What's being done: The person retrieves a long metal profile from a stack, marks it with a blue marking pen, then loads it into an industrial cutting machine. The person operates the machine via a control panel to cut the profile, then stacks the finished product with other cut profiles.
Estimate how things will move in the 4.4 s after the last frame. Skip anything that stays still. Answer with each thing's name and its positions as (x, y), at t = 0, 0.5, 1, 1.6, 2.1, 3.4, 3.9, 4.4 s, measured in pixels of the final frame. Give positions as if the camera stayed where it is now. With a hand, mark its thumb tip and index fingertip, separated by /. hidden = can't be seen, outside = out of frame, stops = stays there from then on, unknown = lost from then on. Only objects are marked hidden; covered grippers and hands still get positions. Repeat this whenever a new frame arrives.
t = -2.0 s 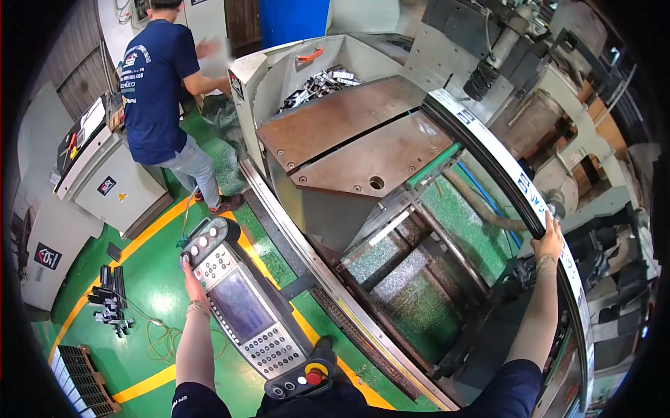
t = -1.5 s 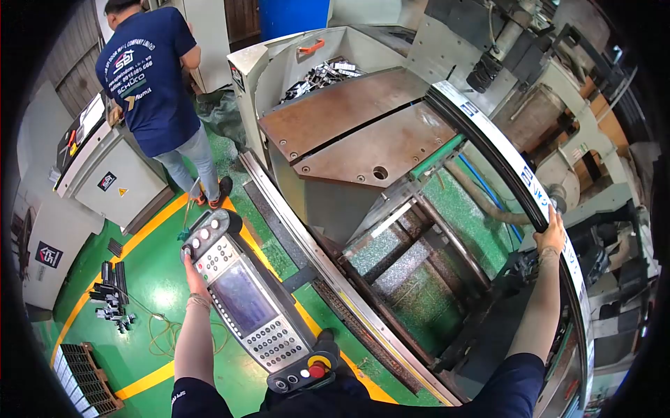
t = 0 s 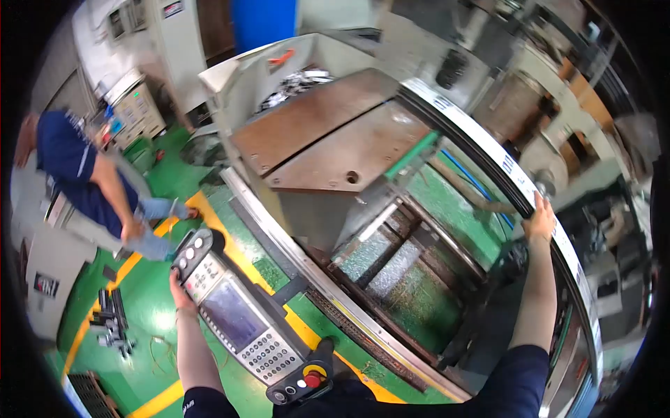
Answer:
metal profile with white printed film: (534, 204) (549, 220) (567, 282) stops
left hand: (174, 271)/(183, 264) (176, 270)/(191, 264) (177, 276)/(194, 272) (171, 284)/(189, 282) (182, 275)/(194, 274) (211, 292)/(222, 296) (207, 290)/(218, 295) unknown
right hand: (526, 222)/(537, 190) (525, 224)/(549, 200) (373, 396)/(380, 385) (276, 401)/(289, 394) (274, 406)/(290, 399) (276, 396)/(295, 389) (274, 401)/(291, 392) unknown

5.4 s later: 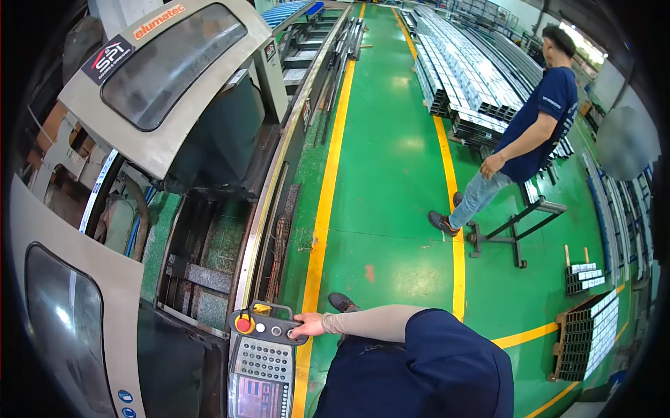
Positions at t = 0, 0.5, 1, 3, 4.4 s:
left hand: outside/(263, 416) outside outside outside/(265, 416) (246, 400)/(256, 402)

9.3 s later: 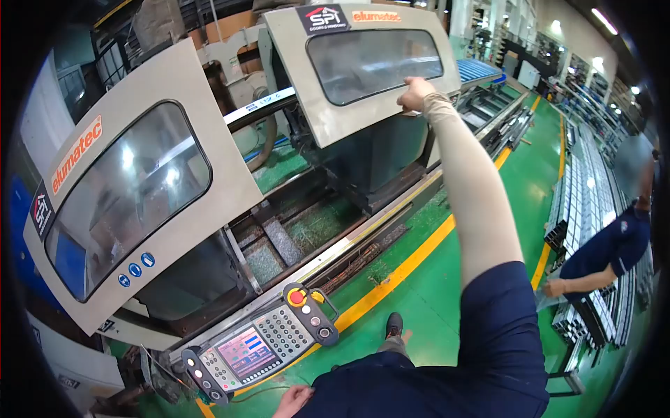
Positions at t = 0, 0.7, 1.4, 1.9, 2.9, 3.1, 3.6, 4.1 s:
metal profile with white printed film: (264, 103) (264, 103) (264, 103) (262, 97) (255, 249) (244, 290) (235, 343) (242, 361)
metal profile with white printed film: hidden hidden hidden (393, 48) (372, 57) (335, 69) (234, 119) (214, 133)
left hand: (304, 388)/(305, 383) (328, 216)/(329, 218) (247, 123)/(248, 136) (234, 116)/(235, 125) (188, 292)/(182, 295) (187, 355)/(181, 349) (186, 399)/(183, 392) (195, 415)/(194, 409)
right hand: (403, 102)/(403, 92) (445, 311)/(447, 314) (434, 255)/(435, 257) (442, 110)/(443, 108) (349, 82)/(336, 68) (305, 100)/(290, 86) (199, 156)/(184, 146) (193, 164)/(176, 153)

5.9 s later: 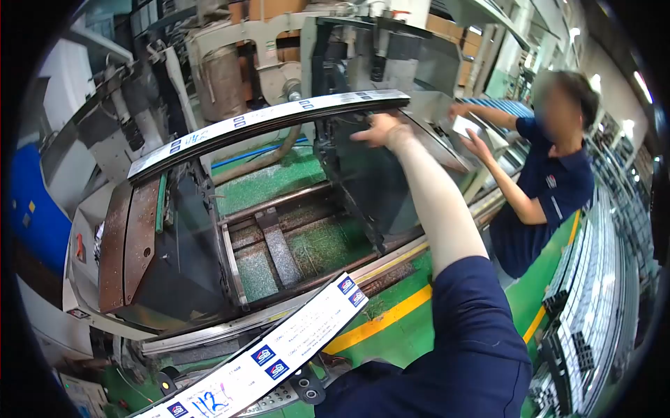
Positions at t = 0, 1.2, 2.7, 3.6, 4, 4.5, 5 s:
right hand: (355, 139)/(371, 132) outside unknown

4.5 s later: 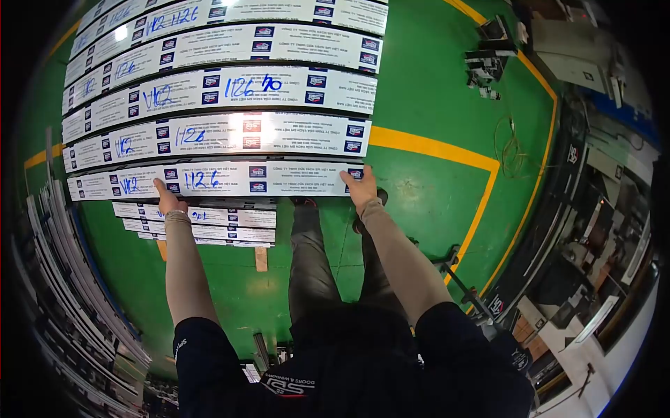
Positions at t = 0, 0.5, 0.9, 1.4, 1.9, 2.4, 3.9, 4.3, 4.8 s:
metal profile with white printed film: (199, 182) (202, 178) (229, 191) (394, 212) hidden hidden hidden hidden hidden
green air blow gun with long nozzle: hidden hidden hidden hidden (609, 201) (609, 201) hidden (620, 222) (619, 235)
left hand: (155, 178)/(169, 180) (161, 173)/(172, 173) (358, 200)/(355, 205) (430, 231)/(418, 234) (523, 202)/(511, 199) (581, 227)/(577, 220) (606, 187)/(605, 184) (615, 216)/(614, 214) (600, 217)/(598, 215)
right hand: (342, 173)/(350, 167) (345, 171)/(353, 167) (390, 226)/(388, 226) (457, 306)/(444, 297) (528, 258)/(518, 257) (506, 255)/(499, 256) (586, 230)/(583, 229) (610, 213)/(611, 218) (613, 234)/(611, 235)

